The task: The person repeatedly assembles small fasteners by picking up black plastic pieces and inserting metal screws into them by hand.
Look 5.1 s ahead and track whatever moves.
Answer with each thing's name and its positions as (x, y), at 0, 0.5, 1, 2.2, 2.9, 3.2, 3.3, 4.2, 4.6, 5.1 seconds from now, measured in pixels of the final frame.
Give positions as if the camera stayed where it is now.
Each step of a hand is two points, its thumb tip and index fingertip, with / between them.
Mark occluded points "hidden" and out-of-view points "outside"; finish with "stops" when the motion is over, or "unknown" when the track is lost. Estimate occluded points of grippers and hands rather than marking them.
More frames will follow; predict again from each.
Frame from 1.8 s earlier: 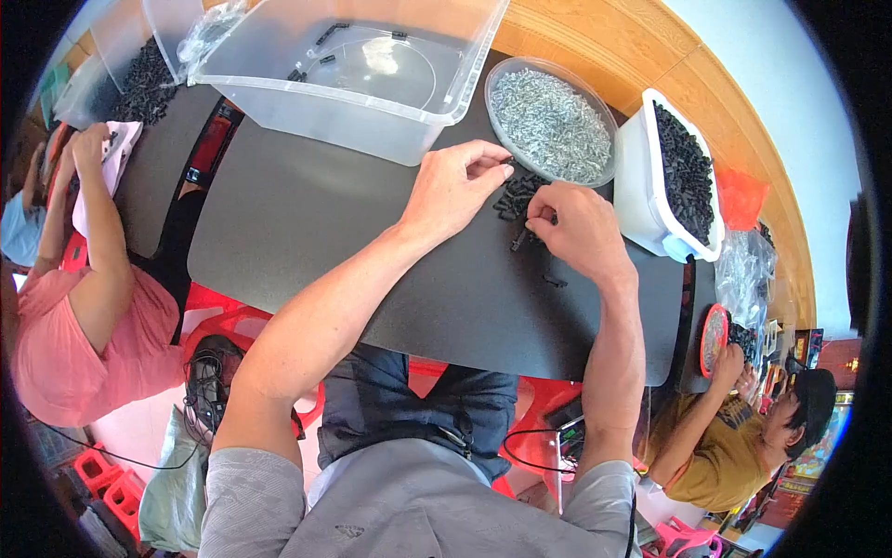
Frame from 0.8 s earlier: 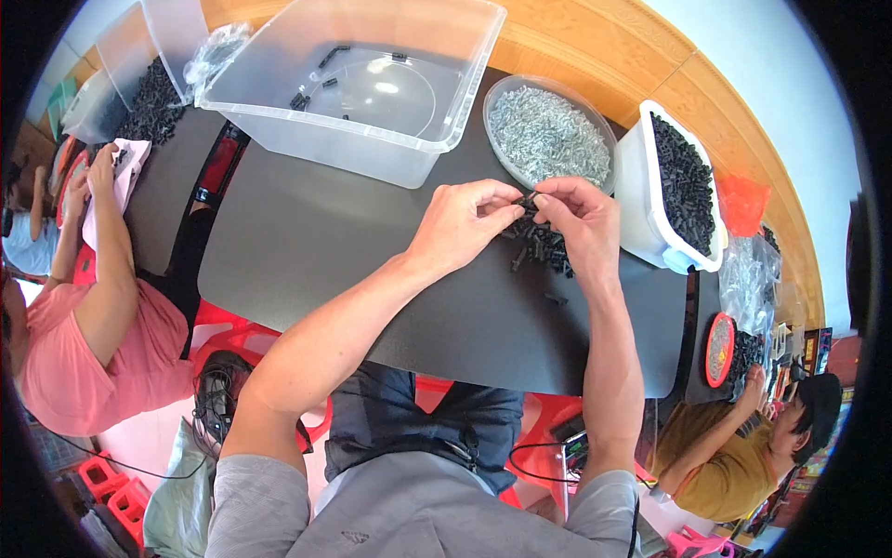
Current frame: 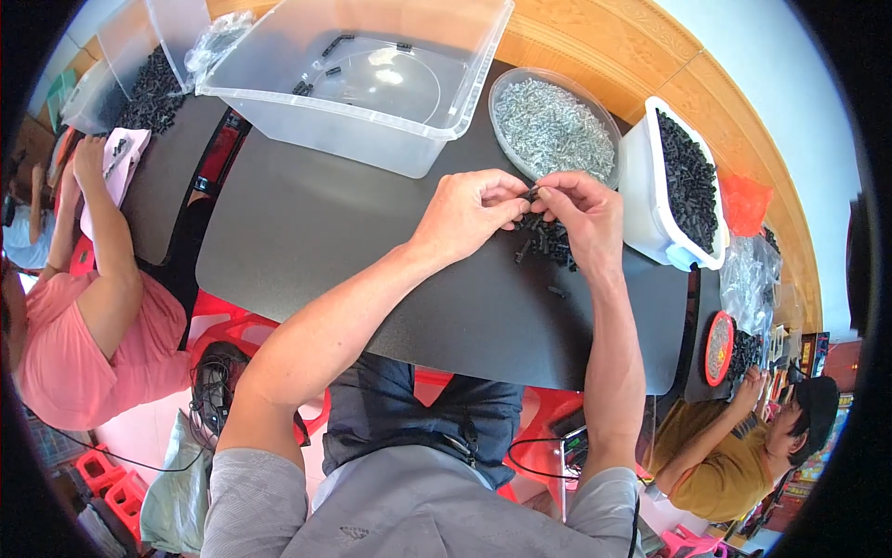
black plastic fastener body: (531, 194) (526, 196) (531, 194) (523, 197) (518, 205) (519, 198) (520, 198) (365, 102) stops
left hand: (523, 201)/(522, 194) (520, 204)/(520, 203) (524, 218)/(531, 180) (521, 215)/(527, 176) (515, 220)/(521, 189) (519, 211)/(519, 184) (520, 211)/(519, 181) (490, 177)/(499, 166) (496, 217)/(501, 208) (507, 232)/(508, 219)
right hand: (544, 189)/(538, 183) (538, 192)/(533, 186) (541, 189)/(543, 171) (527, 201)/(514, 203) (523, 203)/(513, 207) (529, 194)/(516, 200) (529, 195)/(516, 201) (544, 142)/(542, 135) (574, 194)/(574, 190) (574, 167)/(573, 159)

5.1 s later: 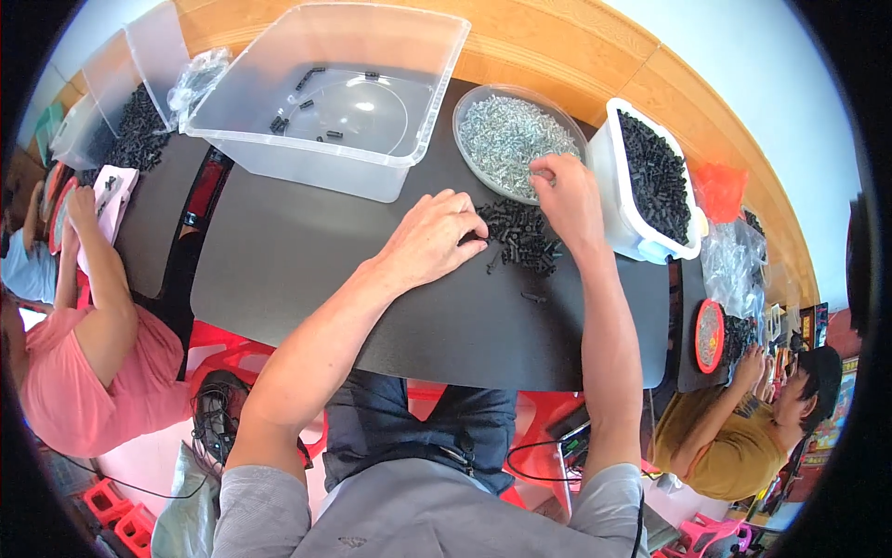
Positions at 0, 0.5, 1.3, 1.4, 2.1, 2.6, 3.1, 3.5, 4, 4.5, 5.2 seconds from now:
black plastic fastener body: hidden (481, 214) (494, 210) (494, 211) (491, 207) (471, 182) (483, 193) (495, 206) stops
black plastic insert: hidden hidden hidden hidden hidden (482, 230) (498, 200) (506, 200) hidden hidden hidden
left hand: (479, 246)/(479, 234) (482, 225)/(485, 209) (487, 223)/(490, 201) (488, 221)/(491, 200) (483, 216)/(484, 201) (469, 195)/(471, 178) (474, 203)/(478, 185) (484, 216)/(489, 198) (488, 218)/(490, 205) (484, 215)/(488, 207) (484, 214)/(492, 190)
right hand: (540, 177)/(539, 169) (537, 177)/(536, 174) (509, 210)/(503, 200) (509, 211)/(502, 200) (501, 210)/(497, 201) (496, 232)/(488, 225) (513, 203)/(509, 193) (515, 202)/(513, 190) (509, 207)/(503, 197) stops

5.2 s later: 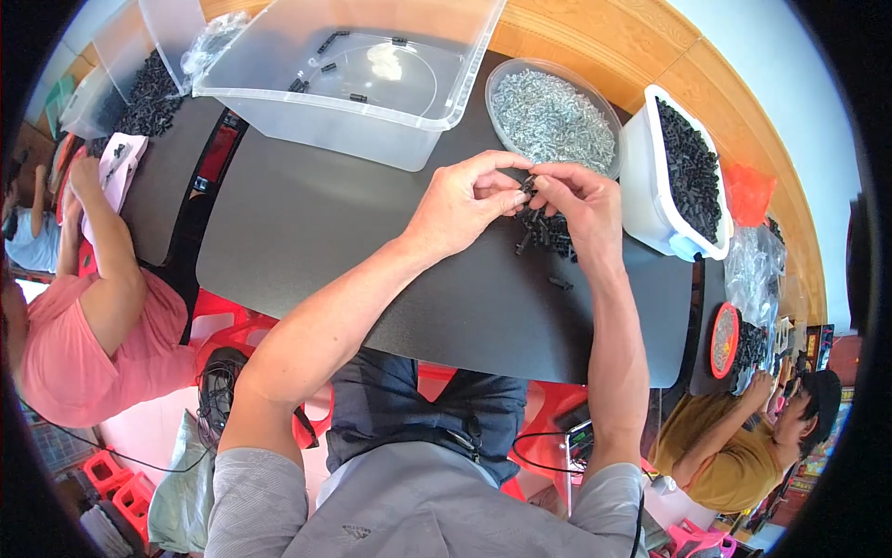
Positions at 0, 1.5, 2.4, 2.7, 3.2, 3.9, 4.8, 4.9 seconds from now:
black plastic fastener body: (528, 184) (521, 191) (509, 189) (511, 187) (508, 191) (510, 189) (529, 180) (543, 156)
left hand: (516, 191)/(524, 166) (524, 212)/(529, 173) (510, 204)/(520, 165) (508, 203)/(516, 167) (509, 203)/(512, 170) (511, 200)/(513, 171) (520, 205)/(518, 144) (507, 183)/(506, 128)
right hand: (538, 181)/(531, 170) (533, 186)/(543, 176) (517, 194)/(507, 193) (519, 191)/(506, 194) (517, 191)/(504, 194) (522, 184)/(504, 191) (534, 187)/(529, 186) (545, 162)/(540, 157)

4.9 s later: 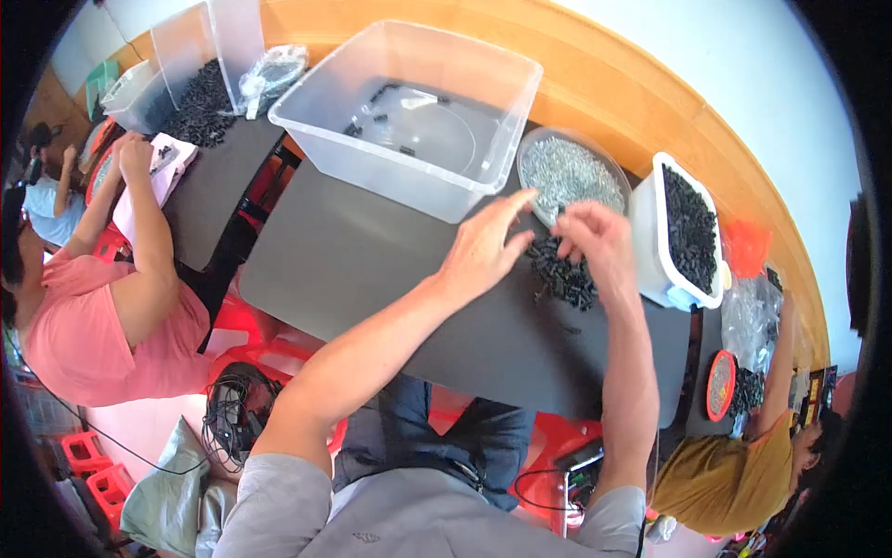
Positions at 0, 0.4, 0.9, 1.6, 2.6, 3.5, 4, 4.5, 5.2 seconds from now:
black plastic fastener body: (560, 215) (387, 114) stops
black plastic fastener body: hidden hidden (588, 303) (545, 253) (539, 232) (536, 222) (536, 227) (547, 246) (554, 255)
black plastic insert: hidden hidden hidden hidden hidden hidden (546, 273) (559, 250) (562, 249)
small metal screw: hidden hidden hidden hidden (567, 202) (543, 217) hidden hidden hidden
left hand: (529, 238)/(532, 190) (506, 219)/(518, 200) (520, 229)/(530, 214) (542, 251)/(547, 240) (535, 235)/(540, 227) (535, 231)/(538, 218) (535, 234)/(539, 220) (543, 250)/(547, 238) (546, 260)/(553, 248)
right hand: (563, 221)/(559, 217) (556, 159)/(552, 143) (597, 310)/(596, 299) (554, 259)/(553, 246) (575, 201)/(576, 200) (553, 222)/(548, 218) (554, 274)/(557, 273) (564, 260)/(565, 248) (569, 251)/(565, 238)

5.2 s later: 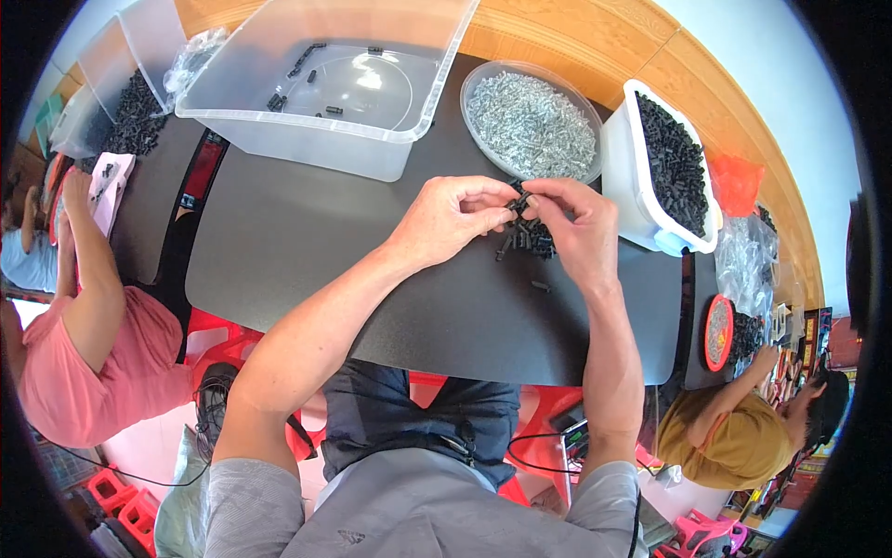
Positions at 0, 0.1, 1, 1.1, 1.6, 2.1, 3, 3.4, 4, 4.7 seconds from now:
black plastic fastener body: (517, 205) (516, 206) (512, 200) (513, 201) (515, 204) (512, 210) (501, 212) (508, 215) (504, 209) (499, 215)
left hand: (507, 212)/(516, 197) (508, 212)/(514, 198) (502, 211)/(509, 189) (503, 213)/(510, 190) (505, 219)/(516, 185) (510, 228)/(522, 191) (502, 222)/(512, 194) (507, 235)/(516, 195) (507, 228)/(511, 191) (505, 226)/(506, 198)
right hand: (535, 200)/(528, 184) (532, 201)/(525, 186) (523, 202)/(517, 189) (524, 202)/(519, 190) (527, 201)/(520, 193) (521, 205)/(513, 202) (514, 207)/(505, 202) (515, 207)/(508, 204) (511, 212)/(500, 211) (509, 210)/(499, 215)

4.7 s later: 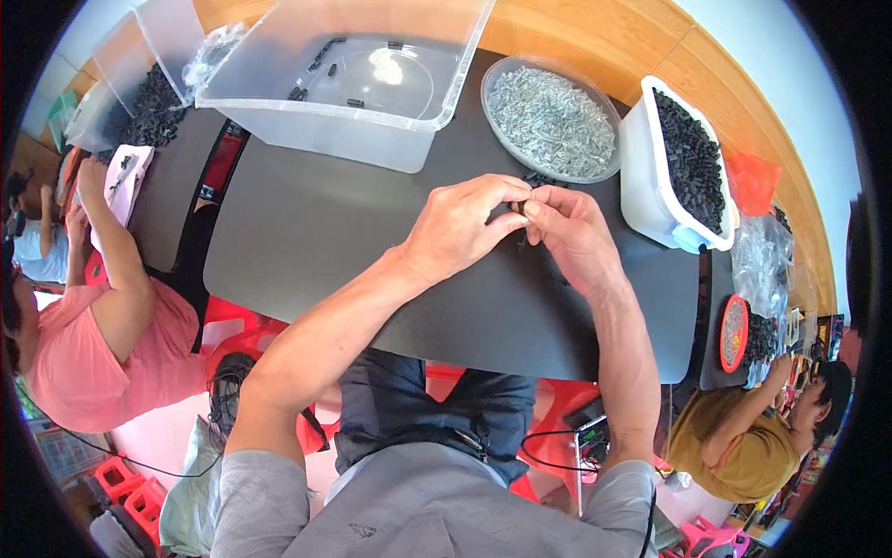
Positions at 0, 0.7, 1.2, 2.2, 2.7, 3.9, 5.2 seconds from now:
black plastic fastener body: (519, 208) (520, 204) (535, 148) hidden hidden hidden hidden
black plastic fastener body: hidden hidden hidden (507, 185) (511, 184) (505, 162) (514, 171)
small metal screw: hidden hidden hidden hidden hidden (565, 137) (521, 165)
left hand: (524, 219)/(525, 191) (519, 217)/(519, 189) (506, 183)/(503, 130) (498, 192)/(505, 177) (516, 194)/(516, 170) (500, 169)/(499, 157) (508, 180)/(509, 159)
right hand: (528, 203)/(518, 208) (534, 201)/(518, 205) (533, 159)/(536, 153) (524, 190)/(523, 178) (524, 181)/(533, 182) (570, 138)/(575, 144) (531, 166)/(524, 157)

